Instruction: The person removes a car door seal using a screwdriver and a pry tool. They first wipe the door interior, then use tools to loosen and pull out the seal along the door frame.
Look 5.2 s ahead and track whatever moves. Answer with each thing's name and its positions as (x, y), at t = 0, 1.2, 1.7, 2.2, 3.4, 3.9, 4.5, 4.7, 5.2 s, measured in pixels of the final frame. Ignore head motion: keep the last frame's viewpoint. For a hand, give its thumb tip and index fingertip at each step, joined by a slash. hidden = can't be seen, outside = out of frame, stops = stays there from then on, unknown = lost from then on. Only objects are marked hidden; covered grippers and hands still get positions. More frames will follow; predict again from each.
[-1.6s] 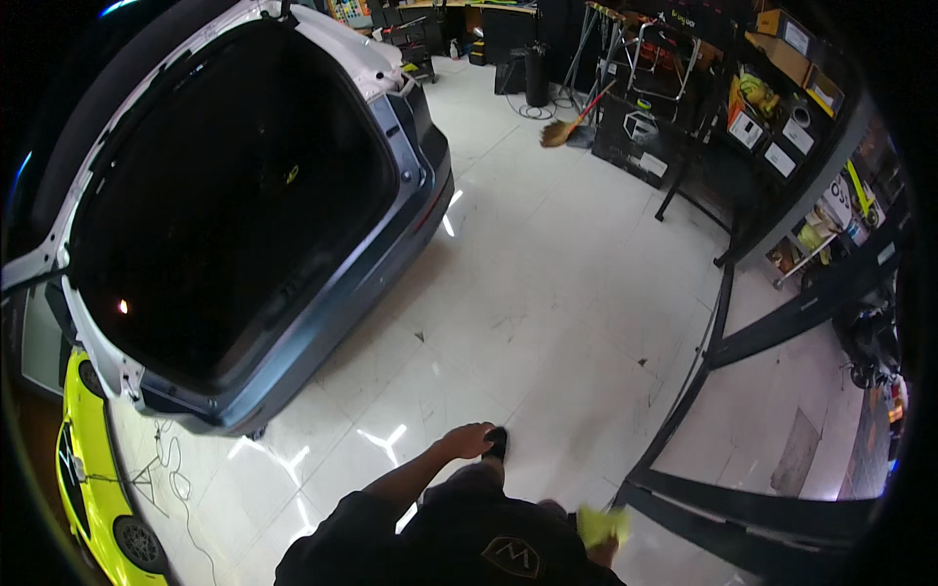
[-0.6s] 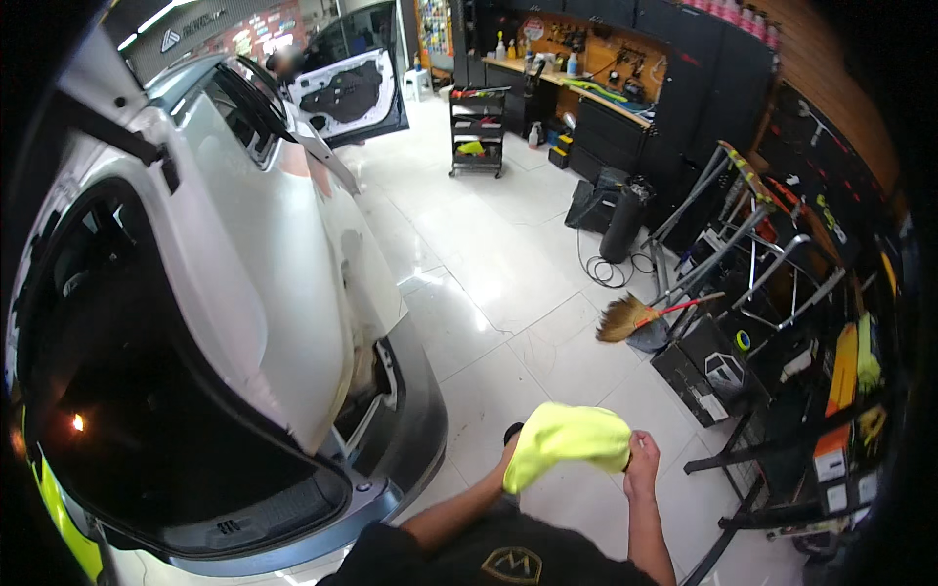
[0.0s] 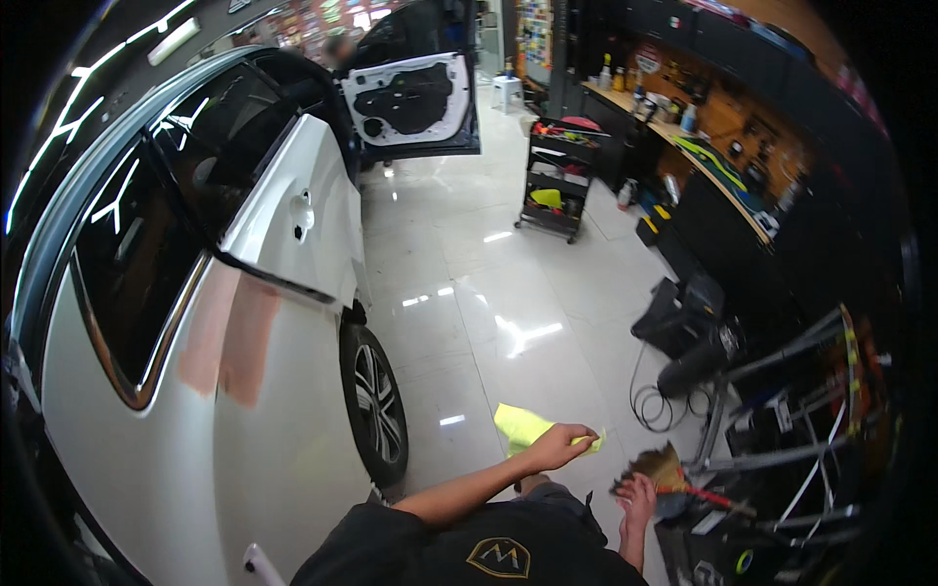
yellow-green microfiber cloth: (528, 428) (441, 91) (374, 105) (340, 126) (333, 140) (344, 157) (338, 143) (331, 116) (341, 166)
left hand: (593, 440)/(592, 439) (437, 122)/(439, 126) (362, 121)/(364, 127) (343, 154)/(342, 156) (342, 148)/(344, 154) (379, 142)/(383, 147) (372, 135)/(374, 141) (335, 129)/(331, 132) (332, 177)/(326, 183)
right hand: (636, 481)/(633, 478) (445, 99)/(442, 102) (371, 119)/(367, 122) (330, 140)/(327, 142) (337, 155)/(344, 159) (375, 148)/(381, 150) (368, 151)/(365, 160) (382, 139)/(387, 142) (427, 129)/(429, 133)

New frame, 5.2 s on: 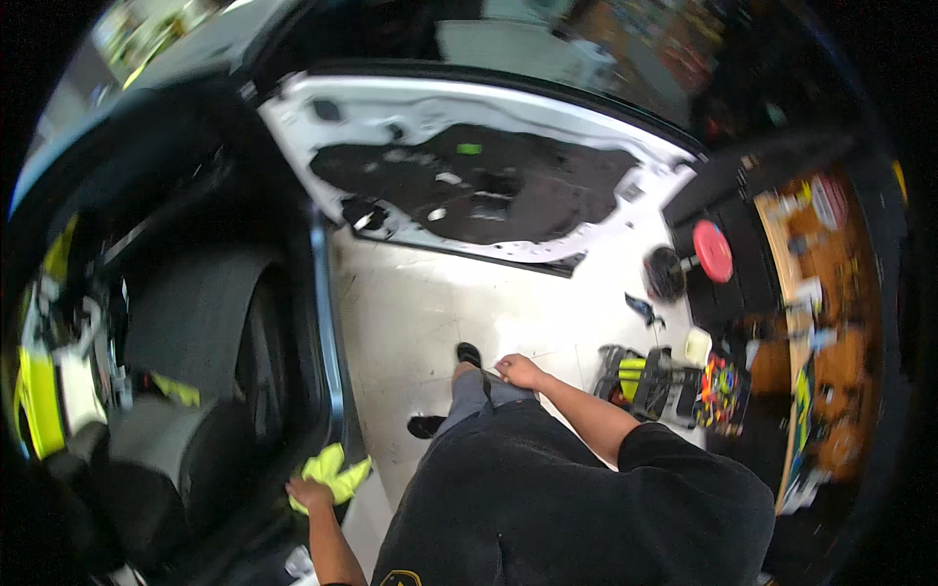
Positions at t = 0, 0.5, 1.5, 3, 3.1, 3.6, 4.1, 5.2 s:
dark gray rubber access cover: (325, 110) (325, 110) (325, 110) (325, 110) (325, 110) (332, 119) (335, 119) (373, 197)
left hand: (319, 485)/(309, 483) (439, 360)/(433, 360) (606, 347)/(596, 347) (355, 182)/(347, 179) (353, 155)/(346, 151) (329, 127)/(316, 128) (327, 126)/(320, 127) (325, 174)/(324, 147)
right hand: (496, 367)/(496, 367) (705, 185)/(697, 179) (690, 141)/(683, 129) (624, 259)/(621, 263) (585, 261)/(582, 271) (391, 194)/(401, 202) (343, 136)/(343, 143) (377, 190)/(379, 191)

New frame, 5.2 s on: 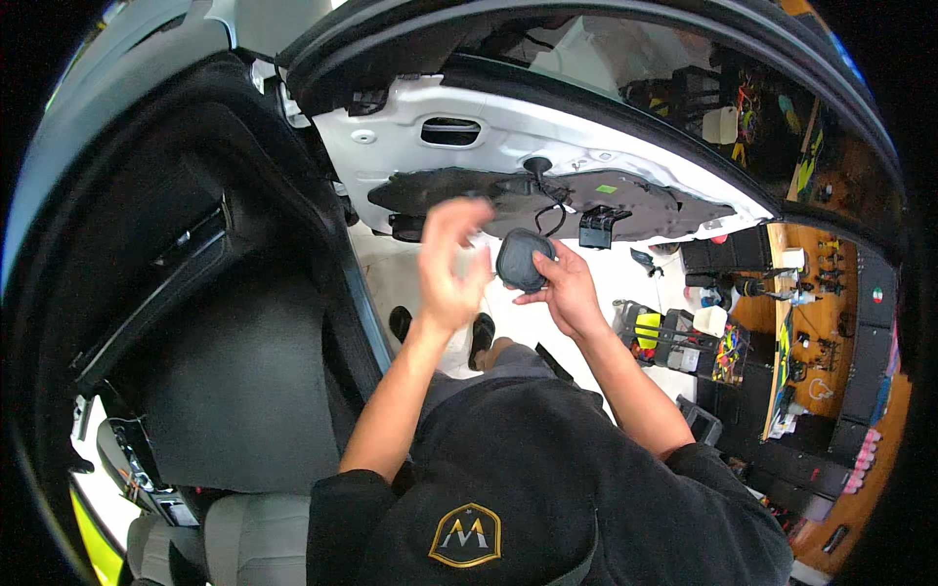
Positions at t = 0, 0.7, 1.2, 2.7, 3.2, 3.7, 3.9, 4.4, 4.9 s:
dark gray rubber access cover: (523, 259) hidden hidden (703, 363) (716, 331) stops
red T-handle socket wrench: hidden hidden hidden hidden hidden (713, 364) (719, 363) (736, 368) (750, 374)
black rolling tool cart: (682, 344) (682, 344) (682, 344) (682, 344) (682, 344) (702, 344) (716, 349) stops
left hand: (486, 249)/(485, 209) (464, 176)/(465, 140) (466, 167)/(468, 139) (496, 226)/(491, 211) (580, 341)/(574, 335) (583, 317)/(578, 310) (634, 358)/(628, 353) (693, 354)/(687, 350) (737, 361)/(732, 351)
right hand: (535, 255)/(524, 247) (542, 347)/(538, 345) (533, 326)/(532, 327) (709, 368)/(707, 366) (723, 348)/(722, 349) (712, 382)/(710, 380) (725, 373)/(724, 371) (747, 374)/(739, 376) (764, 388)/(758, 390)

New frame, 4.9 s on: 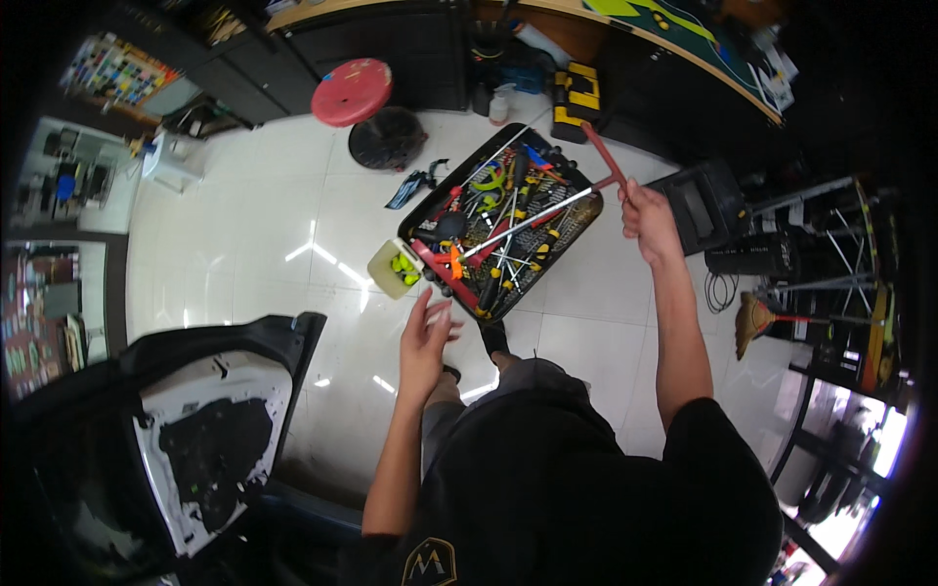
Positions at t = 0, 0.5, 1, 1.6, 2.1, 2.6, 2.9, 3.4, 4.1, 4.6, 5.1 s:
red T-handle socket wrench: (564, 202) (476, 377) (527, 298) (537, 302) (540, 302) (538, 301) (537, 292) (543, 254) (517, 215) (517, 215) hidden
left hand: (441, 312)/(432, 291) (393, 422)/(408, 434) (488, 366)/(488, 368) (508, 372)/(504, 373) (517, 374)/(513, 375) (504, 369)/(502, 375) (496, 354)/(494, 363) (499, 321)/(495, 321) (440, 389)/(439, 382) (448, 451)/(449, 449) (459, 493)/(461, 488)
right hand: (627, 174)/(619, 198) (513, 362)/(506, 364) (565, 263)/(560, 257) (500, 239)/(498, 241) (492, 240)/(490, 238) (504, 196)/(500, 198) (576, 242)/(578, 242) (583, 224)/(579, 235) (537, 257)/(528, 240) (475, 299)/(449, 281) (500, 281)/(490, 263)

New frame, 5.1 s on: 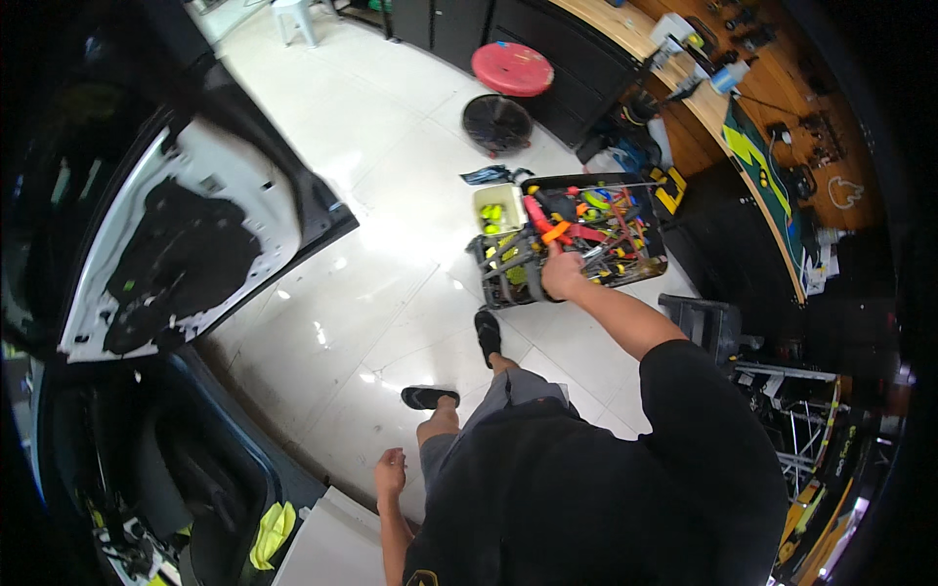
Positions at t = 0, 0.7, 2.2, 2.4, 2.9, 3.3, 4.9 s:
yellow T-handle socket wrench: hidden hidden (176, 568) (176, 568) (181, 573) (179, 574) (187, 453)
black rolling tool cart: (579, 237) hidden hidden hidden hidden hidden (580, 267)
left hand: (398, 455)/(399, 452) (307, 474)/(314, 471) (202, 512)/(202, 520) (201, 511)/(202, 518) (201, 515)/(203, 520) (200, 514)/(202, 518) (170, 489)/(176, 494)
right hand: (558, 281)/(554, 263) (376, 310)/(372, 295) (157, 551)/(158, 550) (173, 548)/(173, 546) (177, 553)/(176, 552) (172, 559)/(171, 558) (206, 447)/(211, 439)

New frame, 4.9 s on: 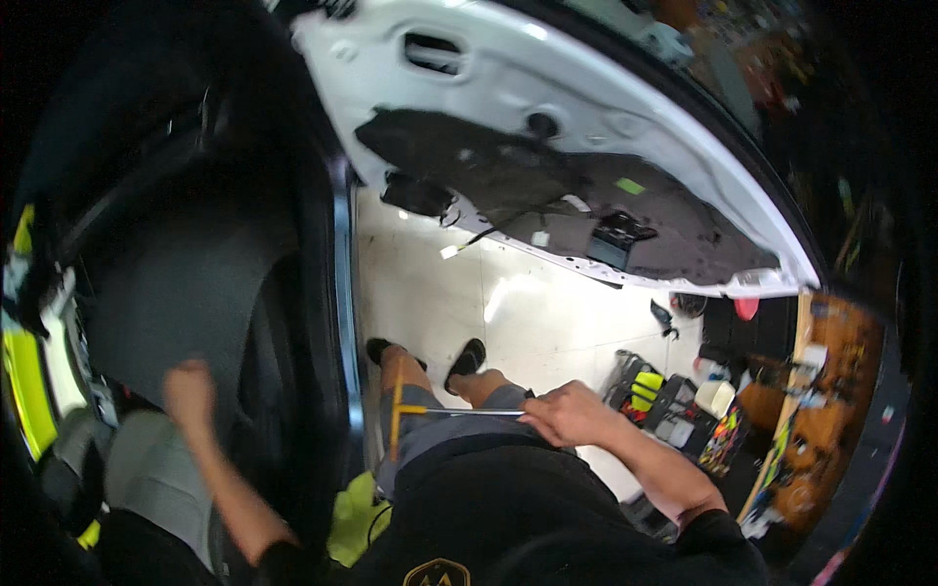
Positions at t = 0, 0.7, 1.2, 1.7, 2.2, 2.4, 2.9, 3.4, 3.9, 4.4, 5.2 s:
yellow T-handle socket wrench: (447, 412) (743, 416) (601, 342) (548, 327) (434, 343) (378, 219) (379, 150) (396, 144) (394, 148) (367, 151) (375, 153)
left hand: (195, 368)/(197, 379) (707, 324)/(676, 336) (613, 292)/(600, 302) (571, 297)/(577, 297) (448, 276)/(482, 267) (385, 112)/(441, 103) (433, 74)/(460, 69) (447, 82)/(454, 101) (439, 81)/(458, 88) (452, 91)/(465, 94) (455, 105)/(467, 90)
right hand: (523, 426)/(537, 419) (630, 351)/(602, 338) (493, 357)/(519, 344) (510, 369)/(492, 358) (402, 435)/(402, 417) (399, 359)/(376, 347) (389, 250)/(358, 240) (398, 237)/(374, 228) (408, 230)/(397, 241) (397, 230)/(375, 221) (401, 214)/(383, 209)

